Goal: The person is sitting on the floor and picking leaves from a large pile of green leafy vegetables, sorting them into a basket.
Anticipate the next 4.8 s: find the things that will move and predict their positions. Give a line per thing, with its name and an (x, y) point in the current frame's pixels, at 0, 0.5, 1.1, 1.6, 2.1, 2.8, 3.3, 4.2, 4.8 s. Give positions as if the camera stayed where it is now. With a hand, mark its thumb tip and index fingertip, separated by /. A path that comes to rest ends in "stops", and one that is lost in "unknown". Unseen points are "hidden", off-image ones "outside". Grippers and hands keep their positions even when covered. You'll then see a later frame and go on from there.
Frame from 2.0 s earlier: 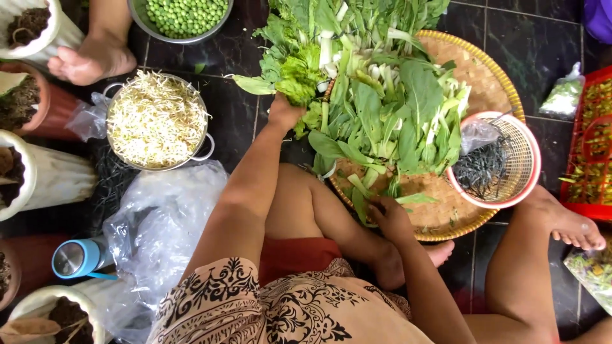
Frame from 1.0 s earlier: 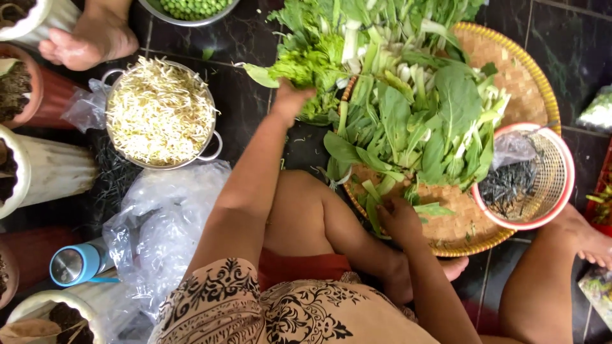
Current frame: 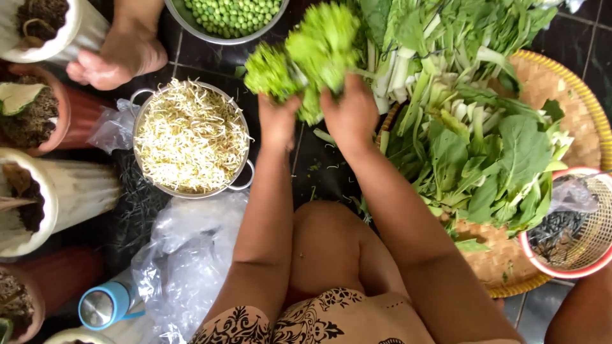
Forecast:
curly green lettuce bunch: (304, 59) (305, 45) (313, 91) stops
small bunch of bok choy leaves: (459, 239) (459, 239) (459, 239) (459, 239) (459, 239) (431, 261) (476, 293) (442, 260) (434, 246)
single long bok choy leaf: (325, 137) (325, 137) (365, 175) (480, 280) hidden hidden hidden hidden hidden
left hand: (303, 99)/(277, 78) (320, 71)/(302, 61) (306, 116)/(289, 93) (346, 174)/(343, 156) (438, 290)/(427, 264) (413, 324)/(412, 312) (468, 313)/(472, 259) (409, 258)/(420, 258) (433, 268)/(419, 259)
right hand: (324, 87)/(340, 83) (329, 72)/(338, 70) (329, 154)/(333, 152) (493, 283)/(499, 279) (498, 293)/(502, 281) (438, 273)/(430, 269) (487, 299)/(489, 287) (438, 281)/(434, 278) (425, 263)/(425, 248)

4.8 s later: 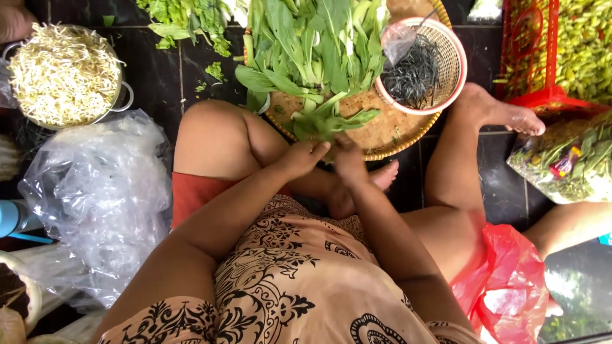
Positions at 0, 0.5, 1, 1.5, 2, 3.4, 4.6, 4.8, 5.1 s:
small bunch of bok choy leaves: (325, 122) (303, 115) (315, 119) (329, 145) (303, 111) (294, 114) (307, 117) (309, 114) (320, 113)
left hand: (327, 140)/(324, 145) (290, 119)/(300, 122) (292, 105)/(289, 96) (328, 156)/(331, 150) (303, 120)/(307, 119) (295, 122)/(301, 119) (311, 127)/(315, 135) (313, 134)/(313, 127) (323, 141)/(320, 135)
right hand: (327, 144)/(327, 134) (328, 132)/(320, 119) (346, 133)/(346, 129) (348, 138)/(342, 132) (344, 119)/(340, 114) (326, 119)/(341, 112) (315, 139)/(309, 136) (323, 134)/(313, 124) (312, 131)/(320, 137)

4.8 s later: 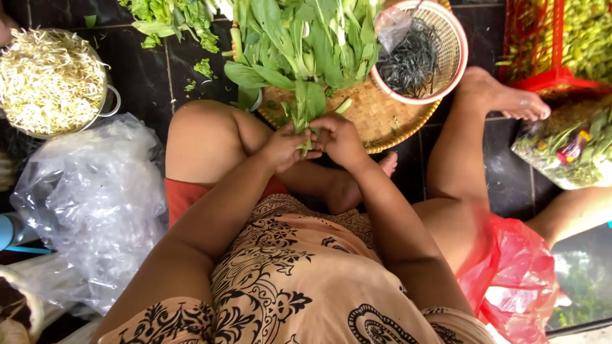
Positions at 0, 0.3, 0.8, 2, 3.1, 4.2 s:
small bunch of bok choy leaves: (306, 111) (318, 109) (319, 112) (327, 117) (318, 112) (339, 132)
thin black tie: hidden hidden hidden hidden (491, 13) (342, 154)
left hand: (311, 130)/(311, 123) (322, 138)/(319, 131) (323, 143)/(323, 143) (330, 148)/(322, 147) (315, 129)/(321, 130) (335, 154)/(333, 157)
right hand: (321, 130)/(311, 121) (309, 128)/(319, 134) (315, 135)/(325, 132) (322, 135)/(327, 140) (477, 27)/(468, 28) (334, 144)/(333, 138)

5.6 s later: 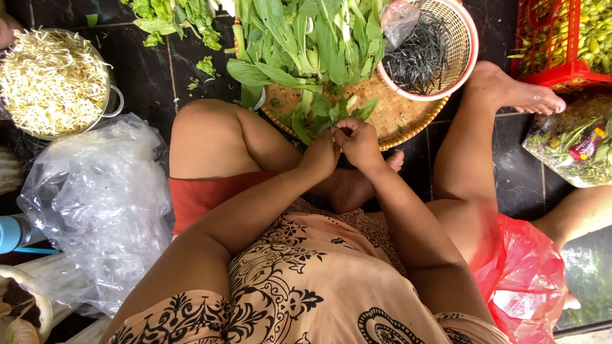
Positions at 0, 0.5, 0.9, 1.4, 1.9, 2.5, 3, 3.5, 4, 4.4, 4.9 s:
left hand: (343, 142)/(336, 137) (346, 157)/(312, 125) (329, 141)/(332, 131) (325, 137)/(327, 134) (327, 138)/(328, 134) (330, 139)/(326, 135) (331, 140)/(332, 139) (327, 133)/(326, 140) stops
right hand: (336, 131)/(336, 128) (342, 130)/(340, 128) (338, 132)/(337, 130) (332, 135)/(331, 132) (332, 135)/(331, 133) (336, 140)/(335, 137) (337, 137)/(336, 125) (336, 147)/(335, 131) (339, 136)/(339, 134) (341, 139)/(337, 133) (338, 145)/(331, 141)

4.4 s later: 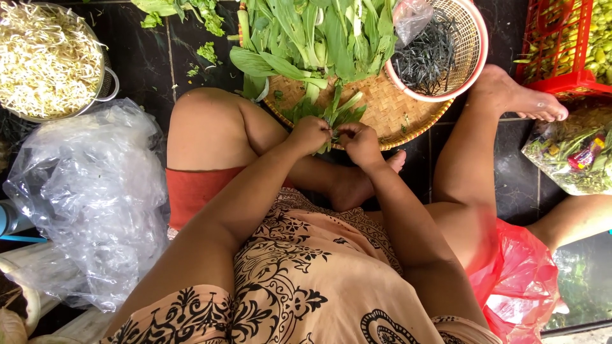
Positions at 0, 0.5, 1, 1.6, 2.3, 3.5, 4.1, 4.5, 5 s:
right hand: (343, 136)/(340, 129) (342, 143)/(335, 138) (333, 142)/(333, 135) (330, 141)/(329, 140) (324, 141)/(330, 136) (333, 136)/(331, 136) (335, 135)/(334, 136) stops

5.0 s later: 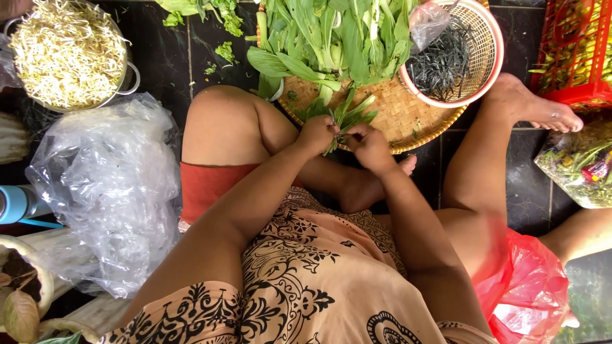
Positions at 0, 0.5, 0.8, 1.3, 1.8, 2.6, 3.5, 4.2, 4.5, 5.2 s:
small bunch of bok choy leaves: (346, 115) (346, 116) (346, 114) (342, 114) (340, 114) (339, 112) (341, 108) (339, 108) (342, 108) (443, 31)
left hand: (339, 128)/(335, 129) (339, 127)/(335, 131) (336, 117)/(338, 122) (341, 128)/(342, 126) (344, 138)/(345, 137) (341, 132)/(339, 132) (334, 132)/(333, 110) (341, 135)/(334, 135) (340, 133)/(330, 133) (359, 137)/(357, 130)
right hand: (347, 140)/(347, 134) (340, 140)/(342, 130) (351, 134)/(348, 134) (352, 142)/(354, 139) (357, 125)/(355, 123) (341, 136)/(347, 134) (339, 135)/(337, 136) (342, 135)/(340, 134) (353, 133)/(356, 133) (461, 39)/(455, 36)

